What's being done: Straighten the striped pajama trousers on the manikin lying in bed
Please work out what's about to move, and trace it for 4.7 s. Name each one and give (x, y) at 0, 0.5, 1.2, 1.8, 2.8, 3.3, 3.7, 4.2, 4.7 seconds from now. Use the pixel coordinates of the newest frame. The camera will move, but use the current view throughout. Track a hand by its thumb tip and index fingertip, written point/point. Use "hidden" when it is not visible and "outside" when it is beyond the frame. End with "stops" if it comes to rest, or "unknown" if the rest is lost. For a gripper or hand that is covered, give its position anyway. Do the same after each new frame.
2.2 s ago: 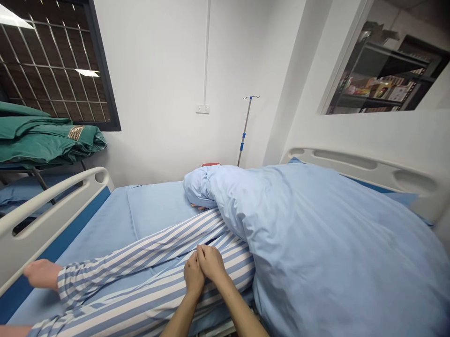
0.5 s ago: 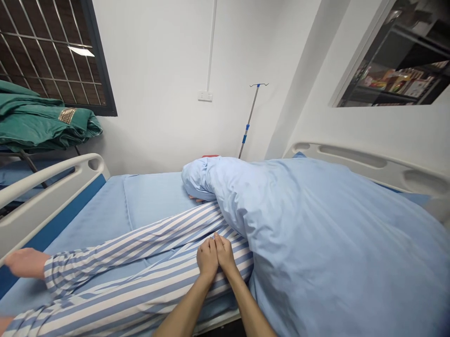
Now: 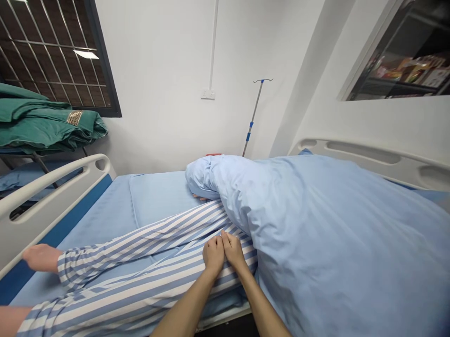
manikin leg in striped pajama trousers: (144, 241) (144, 241) (144, 241) (144, 241) (144, 241) (131, 240) (134, 241) (136, 239) (139, 237)
left hand: (219, 235)/(224, 244) (221, 234)/(226, 240) (198, 252)/(203, 260) (93, 282)/(98, 288) (93, 283)/(102, 285) (4, 307)/(17, 312) unknown
right hand: (223, 232)/(221, 244) (220, 226)/(224, 238) (230, 229)/(230, 238) (227, 235)/(227, 241) (74, 269)/(74, 257) (34, 281)/(46, 254) (42, 278)/(57, 246) (58, 276)/(68, 258) (52, 281)/(66, 251)

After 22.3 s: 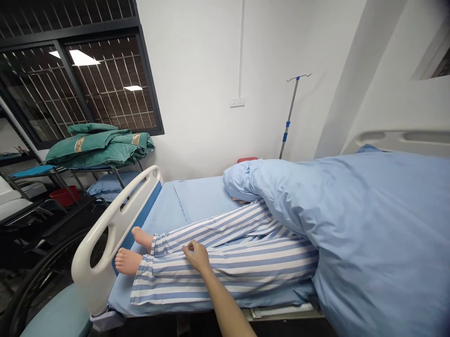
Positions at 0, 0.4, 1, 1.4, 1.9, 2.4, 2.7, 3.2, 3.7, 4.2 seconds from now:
manikin leg in striped pajama trousers: (211, 230) (211, 230) (212, 233) (211, 216) (219, 199) (225, 192) (218, 193) (207, 213) (219, 191) (226, 193)
right hand: (186, 247)/(188, 250) (206, 238)/(207, 241) (220, 243)/(219, 245) (217, 240)/(217, 240) (223, 208)/(222, 206) (227, 195)/(227, 195) (227, 194)/(227, 194) (216, 217)/(215, 218) (232, 193)/(232, 189) (234, 190)/(233, 188)

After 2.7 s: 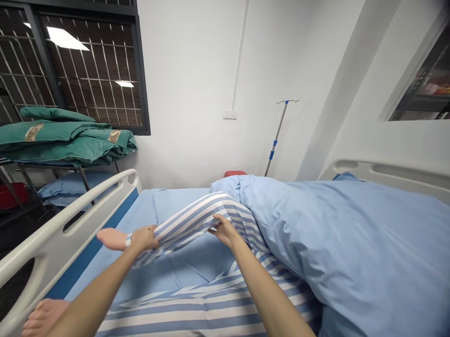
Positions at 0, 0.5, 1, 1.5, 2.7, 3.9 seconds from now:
manikin leg in striped pajama trousers: (202, 213) (186, 239) (204, 212) (212, 214) (188, 232) (187, 235)
left hand: (154, 245)/(157, 232) (113, 252)/(124, 239) (157, 249)/(156, 235) (178, 260)/(174, 252) (136, 263)/(139, 248) (128, 252)/(131, 239)
right hand: (214, 217)/(214, 216) (196, 247)/(195, 247) (220, 218)/(220, 213) (222, 214)/(222, 211) (205, 230)/(204, 228) (203, 229)/(197, 231)

